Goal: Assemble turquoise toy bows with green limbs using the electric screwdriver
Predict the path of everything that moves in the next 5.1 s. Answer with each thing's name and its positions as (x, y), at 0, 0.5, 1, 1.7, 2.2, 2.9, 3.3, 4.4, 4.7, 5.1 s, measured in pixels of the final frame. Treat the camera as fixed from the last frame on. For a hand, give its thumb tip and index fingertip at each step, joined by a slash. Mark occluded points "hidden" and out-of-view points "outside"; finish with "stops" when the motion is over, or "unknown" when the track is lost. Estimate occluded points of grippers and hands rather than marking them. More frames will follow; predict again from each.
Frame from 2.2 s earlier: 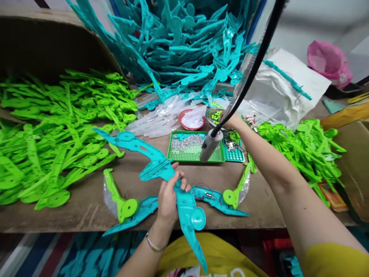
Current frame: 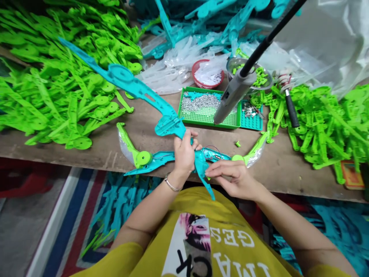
turquoise bow shell half: (175, 125) (156, 120) (162, 164) (179, 178) (181, 182) (181, 184) (181, 184) (139, 154) (150, 120) (159, 120)
small green peg: (208, 178) (167, 186) (128, 243) (133, 243) (137, 245) hidden hidden hidden hidden hidden
small green peg: (238, 144) hidden hidden (220, 143) (201, 140) (202, 138) (201, 138) (175, 96) (197, 115) (200, 121)
left hand: (193, 128)/(191, 134) (167, 122)/(170, 123) (170, 168)/(172, 157) (184, 179)/(187, 166) (189, 182)/(190, 165) (190, 181)/(189, 163) (189, 183)/(190, 165) (151, 161)/(150, 150) (147, 129)/(145, 125) (162, 119)/(159, 114)
right hand: (215, 175)/(205, 180) (237, 146)/(232, 146) (232, 140)/(227, 138) (223, 144)/(217, 141) (205, 141)/(196, 136) (201, 141)/(197, 137) (201, 141)/(200, 142) (230, 140)/(228, 138) (237, 145)/(236, 144) (241, 149)/(241, 148)

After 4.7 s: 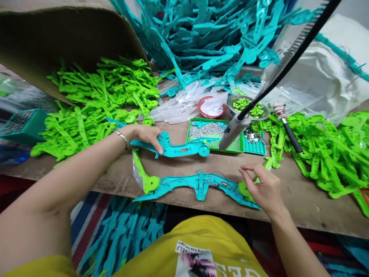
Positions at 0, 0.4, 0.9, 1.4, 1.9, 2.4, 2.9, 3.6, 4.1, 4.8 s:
turquoise bow shell half: (163, 146) (170, 146) (166, 144) (173, 134) (176, 135) stops
small green peg: (205, 142) (206, 146) (205, 146) (211, 131) stops
left hand: (160, 154)/(159, 150) (173, 145)/(170, 140) (172, 137)/(169, 137) (178, 127)/(175, 126) (210, 184)/(213, 177) (215, 180)/(217, 179) (207, 187)/(210, 186) (206, 179)/(205, 177) (206, 187)/(207, 171) (207, 184)/(211, 164)
right hand: (244, 171)/(242, 170) (248, 175)/(248, 174) (245, 175)/(245, 174) (250, 180)/(249, 179) (236, 183)/(229, 179) (233, 182)/(229, 180) (230, 180)/(221, 180) (223, 182)/(216, 180) (214, 180)/(211, 182) (214, 179)/(207, 175)

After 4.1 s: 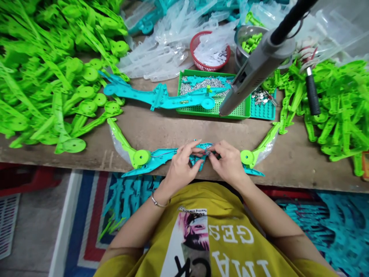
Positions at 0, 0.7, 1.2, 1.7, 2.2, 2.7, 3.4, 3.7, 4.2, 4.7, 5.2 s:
left hand: (203, 159)/(203, 142) (203, 156)/(207, 133) (205, 153)/(208, 134) (206, 154)/(207, 136) (205, 152)/(205, 134) (205, 154)/(206, 154) (207, 152)/(206, 152) (206, 151)/(207, 155) (205, 155)/(210, 154) (206, 154)/(208, 156) (205, 154)/(211, 154)
right hand: (211, 151)/(207, 153) (211, 151)/(203, 147) (213, 150)/(204, 148) (220, 145)/(213, 144) (213, 143)/(211, 145) (209, 153)/(210, 152) (211, 145)/(205, 149) (217, 146)/(207, 141) (212, 147)/(206, 147) (216, 144)/(206, 146) (211, 146)/(209, 148)

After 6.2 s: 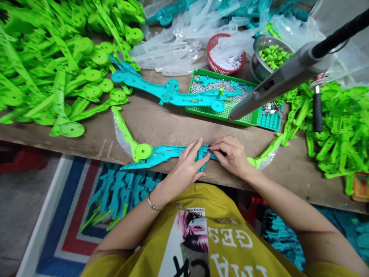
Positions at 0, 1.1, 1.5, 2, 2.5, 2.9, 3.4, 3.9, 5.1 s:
left hand: (201, 173)/(212, 156) (204, 169)/(214, 152) (204, 167)/(215, 150) (205, 165)/(216, 149) (206, 165)/(215, 149) (205, 165)/(214, 149) stops
right hand: (213, 149)/(210, 152) (209, 142)/(211, 142) (213, 145)/(213, 140) (243, 142)/(241, 141) (232, 151)/(231, 147) (236, 152)/(231, 149) (238, 153)/(233, 153) (235, 151)/(230, 150) (222, 148)/(217, 149)

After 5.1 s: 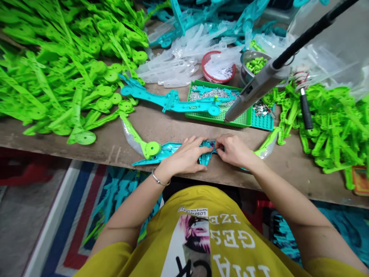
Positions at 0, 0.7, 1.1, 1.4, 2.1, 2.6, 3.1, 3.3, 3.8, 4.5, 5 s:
turquoise bow shell half: (171, 102) (171, 102) (171, 102) (171, 102) (171, 102) (171, 102) (171, 102) (171, 102) (171, 102) (181, 98) (151, 92)
left hand: (205, 167)/(214, 150) (201, 165)/(213, 149) (196, 155)/(197, 154) (196, 146)/(194, 147) (196, 157)/(200, 150) (201, 166)/(201, 150) (203, 171)/(202, 154) (208, 175)/(209, 151) (213, 174)/(209, 150) (209, 169)/(210, 150) (206, 165)/(209, 151)
right hand: (220, 148)/(217, 150) (219, 149)/(213, 145) (218, 152)/(214, 150) (218, 151)/(214, 151) (218, 152)/(214, 151) (218, 151)/(214, 151) (218, 152)/(214, 151) (218, 152)/(214, 150) (219, 151)/(211, 147) (182, 104)/(173, 93) (166, 103)/(149, 101)

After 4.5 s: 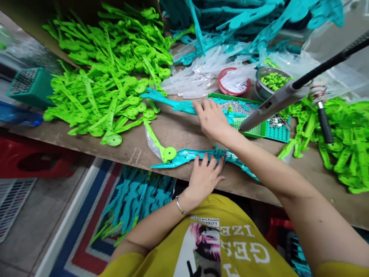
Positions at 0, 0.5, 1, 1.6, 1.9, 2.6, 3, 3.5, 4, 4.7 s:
turquoise bow shell half: (199, 109) (183, 105) (231, 145) (242, 146) (230, 148) (221, 158) (219, 160) stops
left hand: (223, 177)/(224, 157) (219, 172)/(223, 159) (220, 170)/(223, 159) (218, 173)/(223, 160) (218, 173)/(221, 163) (221, 178)/(218, 170) (218, 179)/(217, 169) (175, 173)/(173, 168) (170, 176)/(171, 171) (180, 166)/(177, 147)
right hand: (200, 114)/(193, 104) (195, 114)/(181, 112) (249, 162)/(245, 145) (253, 159)/(246, 135) (243, 160)/(234, 139) (230, 165)/(223, 148) stops

